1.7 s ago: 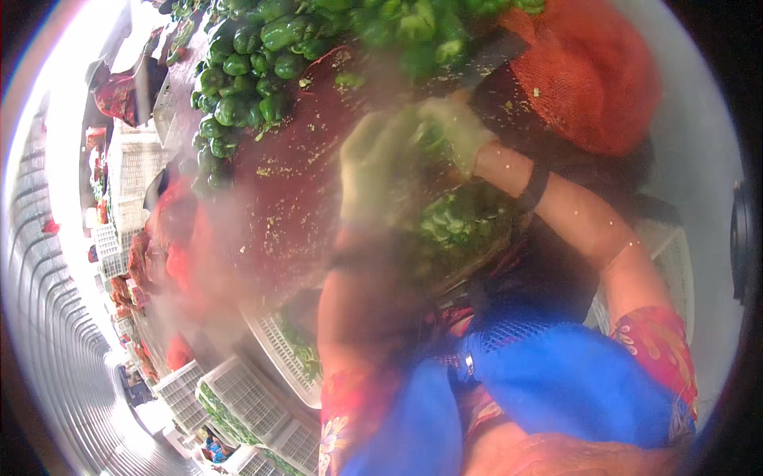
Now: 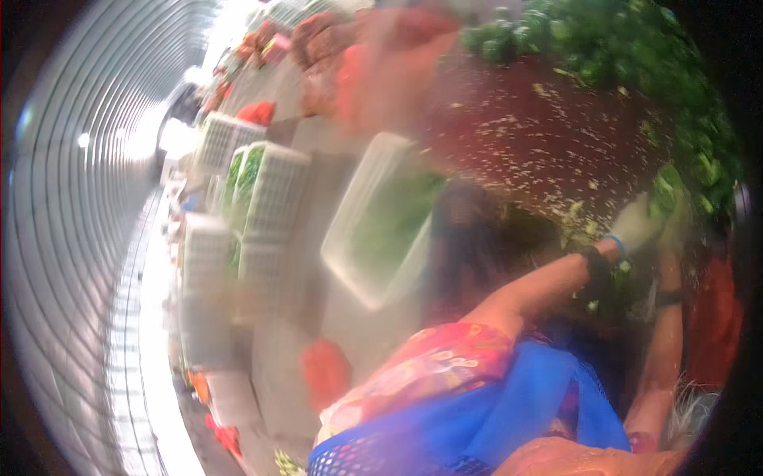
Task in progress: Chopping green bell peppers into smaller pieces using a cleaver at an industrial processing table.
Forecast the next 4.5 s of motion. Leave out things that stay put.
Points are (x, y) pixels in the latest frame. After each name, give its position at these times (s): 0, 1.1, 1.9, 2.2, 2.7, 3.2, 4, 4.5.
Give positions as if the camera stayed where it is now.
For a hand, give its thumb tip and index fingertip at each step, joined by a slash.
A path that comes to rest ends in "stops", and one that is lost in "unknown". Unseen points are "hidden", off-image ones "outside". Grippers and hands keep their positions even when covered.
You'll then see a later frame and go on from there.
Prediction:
green bell pepper: (666, 190) (601, 157) (599, 165) (594, 142) (591, 145) (591, 141) (567, 140) (563, 136)
left hand: (654, 213)/(642, 193) (608, 180)/(609, 167) (577, 178)/(565, 174) (570, 165)/(554, 154) (579, 169)/(566, 151) (578, 165)/(568, 153) (573, 178)/(573, 172) (566, 186)/(568, 181)
right hand: (673, 201)/(678, 184) (618, 172)/(609, 166) (613, 156)/(603, 153) (603, 157)/(605, 148) (598, 154)/(602, 146) (598, 142)/(600, 141) (579, 137)/(584, 135) (570, 138)/(576, 132)

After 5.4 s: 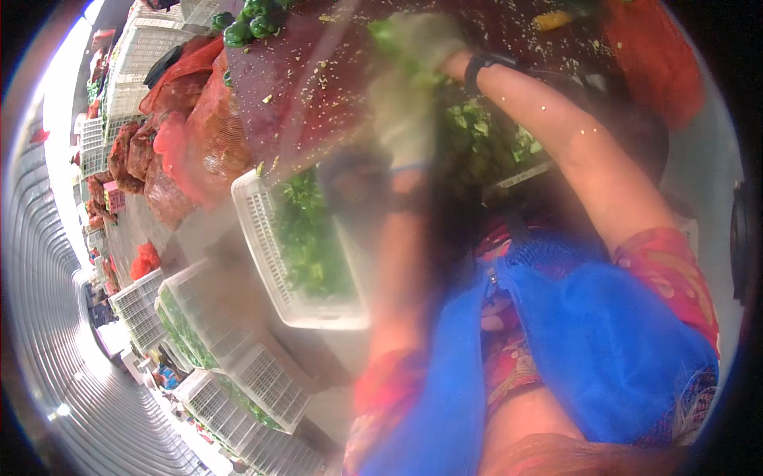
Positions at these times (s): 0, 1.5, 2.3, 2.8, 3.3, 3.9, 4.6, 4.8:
green bell pepper: (391, 42) (268, 232) hidden hidden hidden hidden hidden hidden
green bell pepper: hidden hidden hidden outside (473, 18) (468, 27) (474, 14) (451, 25)
left hand: (417, 81)/(400, 73) (266, 229)/(253, 222) outside outside (467, 20)/(468, 15) (470, 34)/(473, 30) (489, 38)/outside (477, 25)/outside
right hand: (391, 40)/(395, 35) (257, 210)/(235, 206) outside outside outside (487, 7)/(473, 11) (482, 14)/(469, 5) (467, 39)/(448, 17)

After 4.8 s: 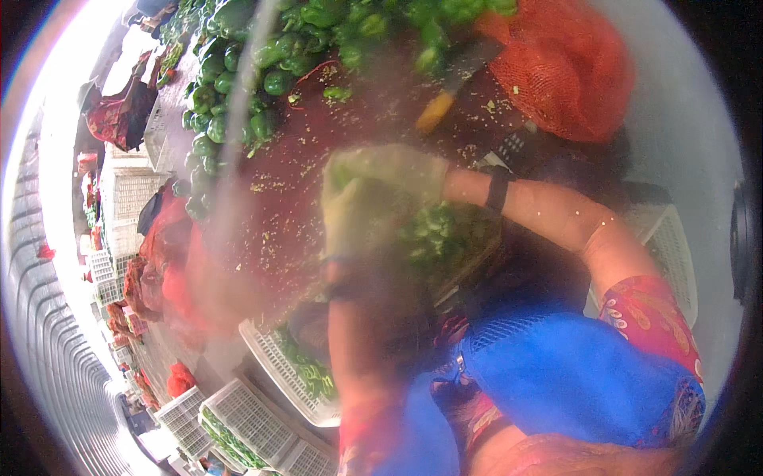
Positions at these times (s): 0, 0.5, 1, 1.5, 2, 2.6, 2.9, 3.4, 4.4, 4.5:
green bell pepper: hidden hidden hidden (383, 38) (384, 159) (395, 170) (398, 173) (390, 159) (364, 175) (386, 160)
left hand: (368, 173)/(344, 145) (263, 344)/(255, 340) (409, 62)/(394, 48) (399, 51)/(381, 33) (387, 161)/(363, 151) (378, 151)/(358, 123) (395, 166)/(365, 139) (383, 239)/(382, 214) (383, 154)/(367, 136) (386, 153)/(370, 133)
right hand: (367, 186)/(345, 170) (400, 110)/(393, 121) (418, 78)/(402, 91) (451, 51)/(438, 48) (387, 158)/(381, 145) (384, 148)/(390, 139) (387, 159)/(385, 146) (381, 159)/(372, 152) (422, 186)/(418, 192) (426, 168)/(421, 179)

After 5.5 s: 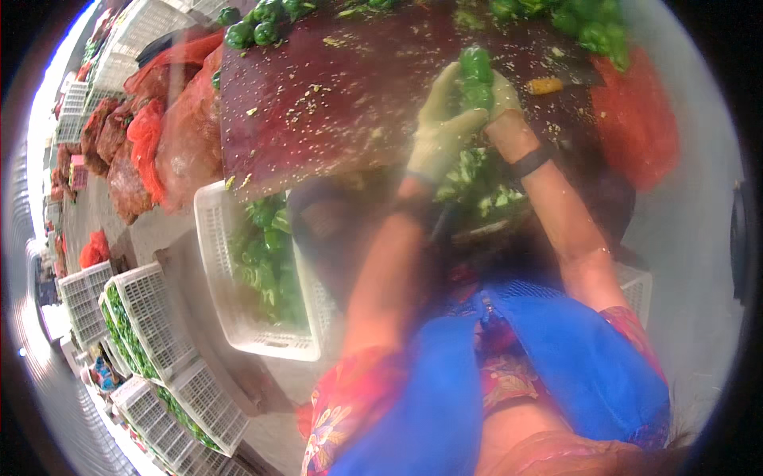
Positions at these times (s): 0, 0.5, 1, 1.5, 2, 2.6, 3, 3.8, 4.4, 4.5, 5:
green bell pepper: (476, 80) (465, 83) (437, 81) (427, 84) (431, 88) (439, 92) (436, 92) (417, 84) (408, 88) (408, 87) (406, 77)
left hand: (486, 114)/(463, 67) (480, 122)/(461, 76) (459, 117)/(438, 103) (442, 122)/(448, 115) (458, 124)/(459, 119) (472, 138)/(458, 110) (464, 147)/(457, 124) (451, 123)/(446, 122) (462, 123)/(455, 112) (463, 121)/(456, 111) (457, 116)/(450, 102)
right hand: (478, 67)/(467, 67) (467, 78)/(459, 74) (451, 81)/(444, 67) (442, 89)/(436, 70) (442, 89)/(442, 86) (449, 98)/(441, 82) (453, 103)/(449, 87) (432, 75)/(429, 73) (417, 83)/(421, 81) (417, 86)/(419, 78) (417, 71)/(421, 67)

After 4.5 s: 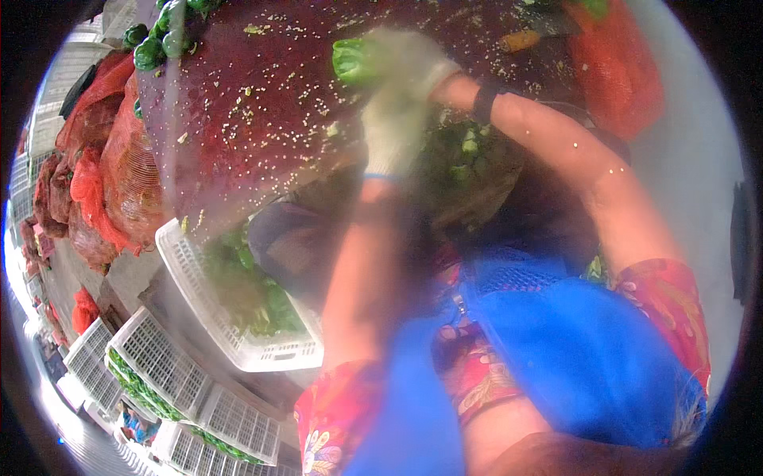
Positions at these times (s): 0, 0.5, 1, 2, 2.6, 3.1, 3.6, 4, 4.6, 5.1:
green bell pepper: (355, 61) (350, 50) (349, 40) (362, 33) (349, 60) (351, 73) (370, 45) (367, 43) (394, 27) (383, 34)
left hand: (431, 92)/(419, 80) (422, 86)/(409, 69) (419, 84)/(413, 70) (402, 91)/(389, 76) (394, 105)/(385, 95) (406, 110)/(398, 108) (409, 104)/(398, 100) (408, 116)/(399, 113) (418, 99)/(413, 91) (373, 90)/(386, 91)
right hand: (366, 57)/(366, 47) (363, 40)/(366, 33) (358, 36)/(364, 29) (378, 31)/(371, 26) (366, 45)/(370, 49) (367, 44)/(375, 52) (379, 46)/(385, 20) (372, 32)/(374, 22) (404, 23)/(396, 17) (399, 28)/(397, 21)

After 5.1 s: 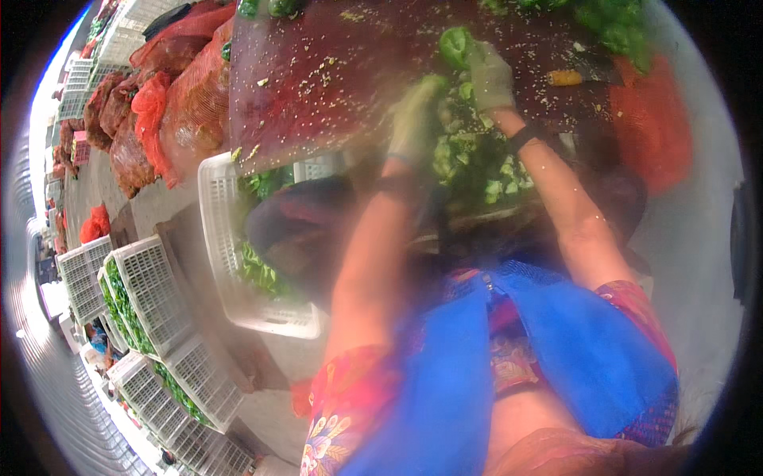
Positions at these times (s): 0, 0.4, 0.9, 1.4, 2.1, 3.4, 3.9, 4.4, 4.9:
cleaver with yellow handle: (584, 75) (584, 75) (584, 75) (584, 75) (584, 75) (584, 75) (590, 68) (601, 98) (553, 86)
green bell pepper: (457, 49) (443, 49) (177, 226) hidden hidden hidden hidden hidden hidden
pile of green bell peppers: (584, 18) (584, 18) (584, 18) (584, 18) outside outside outside stops
green bell pepper: hidden hidden hidden hidden hidden hidden hidden outside (466, 48)
left hand: (438, 87)/(448, 92) (464, 76)/(435, 53) (185, 221)/(191, 199) (198, 147)/(198, 135) outside outside (575, 90)/(570, 81) (484, 7)/outside (485, 56)/(453, 34)
right hand: (470, 47)/(470, 42) (465, 51)/(459, 43) (209, 213)/(186, 200) (435, 38)/(427, 37) outside outside (588, 74)/(572, 82) (579, 94)/(568, 98) (541, 99)/(538, 111)

